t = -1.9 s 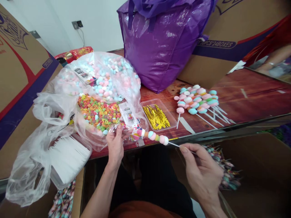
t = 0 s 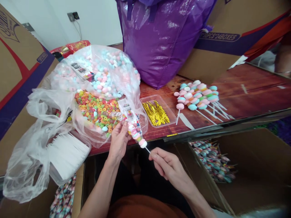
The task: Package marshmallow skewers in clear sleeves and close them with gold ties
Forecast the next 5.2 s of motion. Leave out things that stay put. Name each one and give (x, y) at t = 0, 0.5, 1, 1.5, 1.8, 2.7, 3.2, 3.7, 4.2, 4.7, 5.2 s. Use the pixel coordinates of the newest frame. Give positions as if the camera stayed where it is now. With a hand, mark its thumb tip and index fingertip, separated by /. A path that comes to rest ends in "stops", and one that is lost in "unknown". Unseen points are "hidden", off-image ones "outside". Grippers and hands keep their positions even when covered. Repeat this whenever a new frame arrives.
clear printed candy sleeve: (126, 122) (126, 123) (125, 123) (126, 124) (128, 125) (126, 126) (127, 126) (129, 129) (129, 128) (129, 126) (127, 127)
left hand: (128, 122)/(130, 123) (128, 121)/(131, 124) (124, 120)/(129, 122) (126, 121)/(133, 127) (128, 122)/(134, 127) (124, 121)/(127, 122) (131, 123)/(135, 126) (127, 120)/(136, 125) (125, 119)/(139, 127) (131, 123)/(138, 128) (125, 118)/(132, 124)
right hand: (152, 152)/(150, 162) (154, 152)/(154, 161) (151, 151)/(149, 159) (150, 152)/(150, 161) (150, 152)/(149, 161) (146, 157)/(141, 156) (146, 153)/(141, 154) (154, 151)/(148, 149) (155, 152)/(150, 155) (151, 150)/(146, 152) (151, 150)/(148, 158)

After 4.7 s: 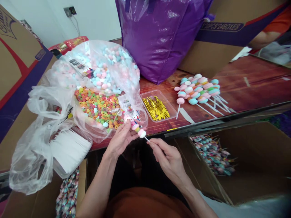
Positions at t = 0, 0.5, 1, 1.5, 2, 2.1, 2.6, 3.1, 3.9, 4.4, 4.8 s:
left hand: (131, 117)/(138, 123) (125, 113)/(131, 119) (127, 115)/(135, 122) (129, 115)/(138, 123) (128, 117)/(131, 118) (128, 117)/(131, 118) (130, 119)/(133, 121) (129, 119)/(133, 122) (130, 117)/(133, 123) (129, 118)/(125, 122) (127, 120)/(123, 121)
right hand: (151, 144)/(146, 146) (151, 143)/(148, 151) (149, 144)/(147, 151) (154, 143)/(151, 150) (152, 142)/(149, 149) (152, 143)/(148, 150) (155, 144)/(151, 150) (152, 144)/(148, 150) (153, 140)/(151, 146) (152, 137)/(150, 144) (152, 139)/(149, 147)

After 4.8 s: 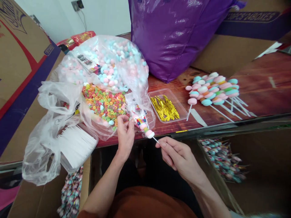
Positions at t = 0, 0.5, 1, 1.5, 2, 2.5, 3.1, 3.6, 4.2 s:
pastel marshmallow skewer: (144, 128) (144, 127) (143, 127) (144, 127) (141, 128) (140, 127) (140, 123) (138, 119) (140, 121)
left hand: (134, 119)/(130, 120) (138, 126)/(141, 123) (135, 124)/(139, 124) (137, 126)/(139, 127) (131, 109)/(134, 115) (141, 117)/(144, 119) (146, 120)/(148, 121) (148, 124)/(150, 122) (145, 128)/(152, 123)
right hand: (161, 141)/(157, 148) (158, 141)/(156, 147) (158, 144)/(154, 150) (159, 144)/(157, 148) (159, 145)/(154, 145) (150, 143)/(144, 143) (147, 139)/(141, 138) (147, 142)/(147, 150) (148, 131)/(150, 141)

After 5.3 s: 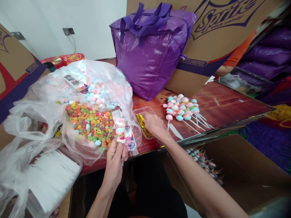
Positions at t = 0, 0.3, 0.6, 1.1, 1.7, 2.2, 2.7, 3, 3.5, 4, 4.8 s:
pastel marshmallow skewer: (121, 135) (123, 134) (123, 134) (126, 131) (126, 131) (131, 130) (134, 131) (138, 139) (150, 145) (145, 139) (154, 151)
clear printed candy sleeve: (121, 131) (123, 130) (123, 130) (127, 128) (127, 127) (132, 127) (135, 128) (139, 136) (151, 142) (145, 135) (150, 147)
gold twist tie: hidden hidden hidden hidden hidden (137, 135) (128, 141) (129, 147) (142, 155) (145, 156) (157, 164)
left hand: (123, 141)/(121, 150) (125, 141)/(126, 149) (123, 139)/(120, 141) (125, 138)/(123, 140) (125, 137)/(124, 140) (132, 140)/(130, 137) (130, 140)/(132, 146) (135, 146)/(133, 152) (144, 154)/(146, 153) (145, 150)/(142, 151) (160, 167)/(164, 176)
right hand: (146, 119)/(145, 120) (146, 119)/(146, 120) (143, 120)/(143, 122) (145, 117)/(145, 118) (143, 125)/(141, 126) (142, 133)/(144, 130) (134, 142)/(134, 143) (137, 150)/(138, 154) (144, 154)/(144, 157) (149, 155)/(141, 154) (167, 168)/(159, 171)

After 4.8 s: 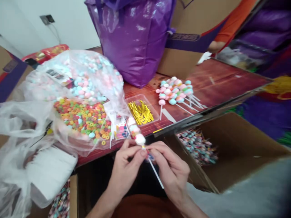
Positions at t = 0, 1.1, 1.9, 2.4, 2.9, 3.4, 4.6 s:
pastel marshmallow skewer: (138, 136) (161, 99) (161, 99) (161, 99) hidden hidden hidden
clear printed candy sleeve: hidden (118, 131) (130, 141) (134, 135) (126, 126) (116, 124) (115, 131)
pink and blue marshmallow skewer: (162, 99) (162, 99) (162, 99) (162, 99) (161, 100) (158, 109) (131, 135)
left hand: (146, 150)/(150, 157) (111, 125)/(114, 129) (126, 134)/(127, 135) (125, 130)/(123, 131) (116, 120)/(115, 125) (105, 121)/(105, 126) (108, 128)/(108, 127)
right hand: (152, 150)/(145, 154) (125, 140)/(125, 134) (136, 137)/(142, 150) (144, 132)/(150, 142) (160, 109)/(162, 113) (169, 121)/(167, 124) (147, 145)/(148, 152)

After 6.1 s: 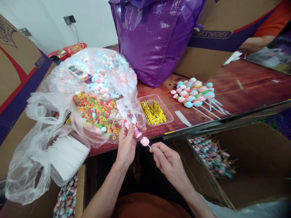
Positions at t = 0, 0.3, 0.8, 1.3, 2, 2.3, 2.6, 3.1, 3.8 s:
clear printed candy sleeve: (131, 128) (134, 125) (134, 128) (131, 126) (120, 124) (122, 119) (124, 118) (129, 116) (128, 116)
pink and blue marshmallow skewer: (138, 134) (138, 131) (136, 130) (133, 128) (123, 126) (122, 122) (122, 120) (126, 119) (127, 119)
left hand: (134, 123)/(136, 127) (144, 128)/(147, 131) (136, 124)/(141, 128) (140, 129)/(141, 128) (130, 134)/(134, 130) (126, 130)/(127, 135) (127, 128)/(124, 133) (129, 127)/(130, 134) (129, 127)/(126, 129)
right hand: (151, 146)/(150, 153) (148, 145)/(146, 153) (145, 143)/(144, 151) (145, 149)/(145, 158) (134, 139)/(136, 151) (151, 115)/(148, 118) (154, 110)/(152, 109) (153, 109)/(151, 110) (153, 110)/(150, 112)

